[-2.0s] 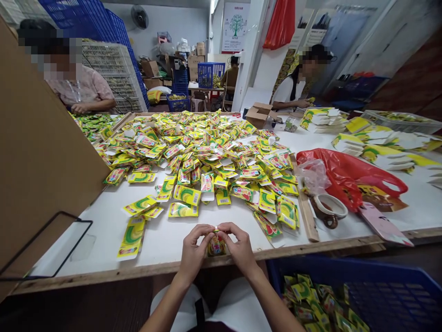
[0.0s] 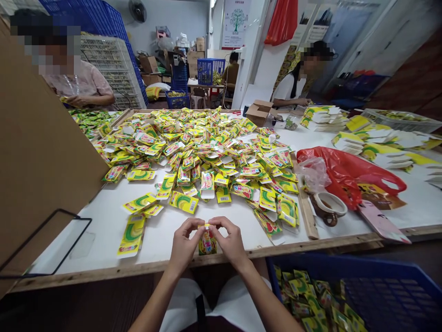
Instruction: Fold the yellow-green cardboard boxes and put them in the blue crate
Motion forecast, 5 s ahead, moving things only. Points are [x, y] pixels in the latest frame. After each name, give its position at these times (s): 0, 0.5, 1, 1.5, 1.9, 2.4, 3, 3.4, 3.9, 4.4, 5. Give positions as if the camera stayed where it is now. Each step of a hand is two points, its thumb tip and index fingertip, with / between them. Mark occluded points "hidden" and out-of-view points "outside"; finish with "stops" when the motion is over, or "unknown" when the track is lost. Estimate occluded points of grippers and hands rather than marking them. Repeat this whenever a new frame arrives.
yellow-green cardboard box: [207, 241] [208, 239] [318, 271] hidden hidden hidden hidden hidden hidden hidden hidden
yellow-green cardboard box: [184, 202] [184, 202] [185, 200] [207, 231] [211, 237] [211, 239] [213, 239] hidden hidden hidden hidden
yellow-green cardboard box: [141, 203] [141, 203] [141, 203] [141, 203] [141, 203] [141, 203] [141, 203] [142, 203] [204, 239] stops
left hand: [205, 226]/[205, 225] [205, 231]/[206, 227] [194, 205]/[188, 194] [201, 227]/[193, 217] [208, 233]/[211, 226] [207, 228]/[210, 224] [199, 228]/[204, 225] [135, 212]/[139, 203] [201, 229]/[195, 215] [203, 230]/[205, 226] [204, 225]/[204, 223]
right hand: [212, 225]/[209, 225] [212, 228]/[209, 226] [317, 247]/[317, 248] [225, 230]/[224, 223] [217, 226]/[214, 224] [213, 225]/[210, 225] [224, 228]/[220, 228] [303, 243]/[301, 240] [212, 232]/[212, 221] [214, 225]/[209, 228] [210, 223]/[208, 223]

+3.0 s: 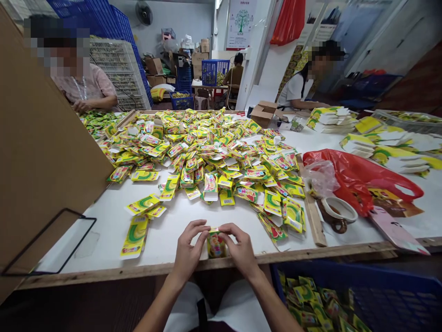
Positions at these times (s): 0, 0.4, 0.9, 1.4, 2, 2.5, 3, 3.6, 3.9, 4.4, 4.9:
yellow-green cardboard box: [144, 204] [146, 204] [207, 243] [211, 241] [210, 241] [210, 243] hidden hidden hidden hidden hidden
yellow-green cardboard box: [155, 211] [155, 211] [155, 211] [155, 211] [155, 211] [155, 211] [153, 209] [154, 207] [215, 248] [216, 250] [213, 249]
left hand: [202, 231]/[207, 228] [138, 213]/[143, 204] [204, 232]/[199, 217] [206, 233]/[208, 229] [207, 229]/[208, 226] [203, 232]/[206, 226] [150, 211]/[153, 203] [156, 206]/[156, 199] [205, 228]/[202, 218] [208, 230]/[211, 226] [208, 228]/[209, 227]
right hand: [227, 232]/[224, 232] [311, 250]/[308, 247] [216, 236]/[215, 225] [217, 228]/[212, 231] [214, 227]/[211, 226] [218, 230]/[214, 229] [308, 251]/[304, 247] [247, 244]/[242, 243] [228, 237]/[226, 227] [220, 228]/[216, 228] [216, 226]/[213, 227]

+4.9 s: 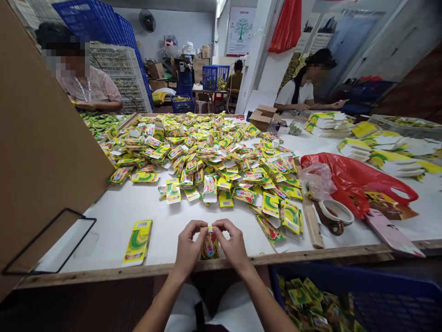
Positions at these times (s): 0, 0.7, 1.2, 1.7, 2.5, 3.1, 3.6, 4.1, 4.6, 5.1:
yellow-green cardboard box: [210, 243] [283, 253] hidden hidden hidden hidden hidden hidden hidden hidden
yellow-green cardboard box: [138, 242] [140, 236] [209, 257] [219, 245] [218, 246] [226, 243] hidden hidden hidden hidden
yellow-green cardboard box: [210, 187] [210, 187] [210, 187] [210, 187] [210, 187] [210, 187] [209, 186] [217, 233] stops
left hand: [207, 229]/[208, 228] [166, 233]/[153, 220] [204, 250]/[204, 247] [210, 239]/[207, 227] [213, 232]/[215, 231] [211, 235]/[214, 226] [209, 200]/[208, 193] [208, 225]/[212, 225] [205, 243]/[200, 231] [205, 246]/[205, 238]
right hand: [215, 227]/[211, 227] [285, 244]/[282, 242] [216, 258]/[209, 241] [222, 238]/[224, 228] [221, 230]/[218, 230] [237, 235]/[232, 234] [294, 259]/[288, 256] [222, 230]/[219, 218] [224, 237]/[227, 230] [225, 241]/[228, 233]

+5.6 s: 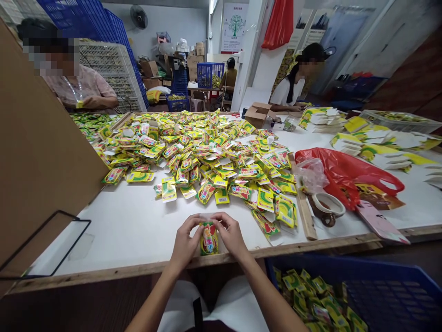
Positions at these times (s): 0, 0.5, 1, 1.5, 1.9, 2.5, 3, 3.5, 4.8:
yellow-green cardboard box: [206, 192] [206, 192] [206, 192] [205, 188] [209, 230] [206, 236] [205, 240] [204, 241] hidden
yellow-green cardboard box: [169, 190] [169, 190] [169, 190] [169, 190] [169, 190] [169, 190] [169, 190] [169, 190] [205, 238]
left hand: [203, 226]/[205, 222] [206, 221]/[206, 220] [207, 226]/[209, 224] [210, 196]/[204, 183] [208, 230]/[202, 212] [204, 223]/[201, 216] [204, 225]/[205, 224] [203, 228]/[205, 227] [203, 230]/[204, 225]
right hand: [215, 220]/[211, 217] [211, 218]/[209, 219] [211, 224]/[209, 224] [295, 247]/[293, 247] [228, 233]/[228, 224] [214, 218]/[212, 216] [208, 222]/[206, 224] [207, 227]/[205, 227] [211, 228]/[209, 223]

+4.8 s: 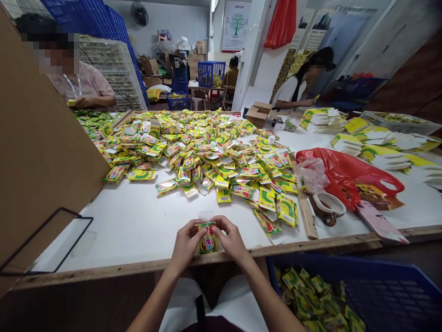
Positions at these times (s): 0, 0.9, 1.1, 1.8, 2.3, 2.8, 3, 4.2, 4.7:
yellow-green cardboard box: [190, 191] [190, 191] [190, 191] [189, 188] [214, 236] [214, 238] [214, 235] [218, 226] [216, 233]
left hand: [206, 229]/[207, 224] [208, 224]/[208, 222] [211, 236]/[208, 224] [193, 206]/[195, 196] [210, 226]/[210, 218] [212, 225]/[213, 223] [212, 222]/[213, 220] [206, 224]/[207, 208] [211, 230]/[211, 217]
right hand: [214, 227]/[212, 222] [212, 221]/[209, 223] [212, 229]/[210, 223] [302, 252]/[297, 248] [220, 226]/[218, 218] [218, 223]/[215, 222] [218, 219]/[215, 220] [221, 224]/[224, 216] [221, 221]/[216, 225]

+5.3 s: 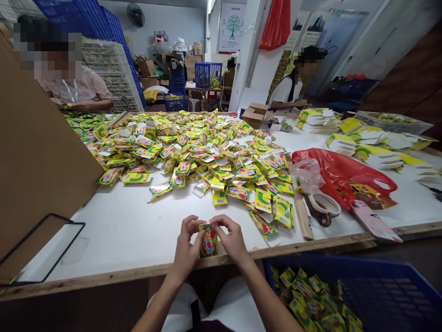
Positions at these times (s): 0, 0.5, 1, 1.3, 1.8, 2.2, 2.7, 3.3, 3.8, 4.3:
yellow-green cardboard box: [208, 240] [208, 240] [235, 242] hidden hidden hidden hidden hidden hidden hidden
yellow-green cardboard box: [160, 189] [160, 189] [160, 189] [158, 191] [199, 238] [206, 238] [210, 239] [210, 239] [245, 243] hidden
left hand: [204, 231]/[202, 222] [206, 225]/[208, 225] [192, 216]/[191, 208] [157, 199]/[153, 196] [191, 228]/[192, 232] [201, 229]/[203, 225] [206, 230]/[207, 229] [206, 225]/[208, 225] [207, 233]/[207, 223] [207, 233]/[209, 232]
right hand: [213, 225]/[210, 224] [212, 221]/[209, 225] [243, 230]/[239, 230] [279, 244]/[276, 241] [208, 236]/[207, 223] [212, 230]/[211, 224] [217, 225]/[211, 224] [214, 223]/[211, 224] [251, 230]/[248, 231] [214, 201]/[224, 194]

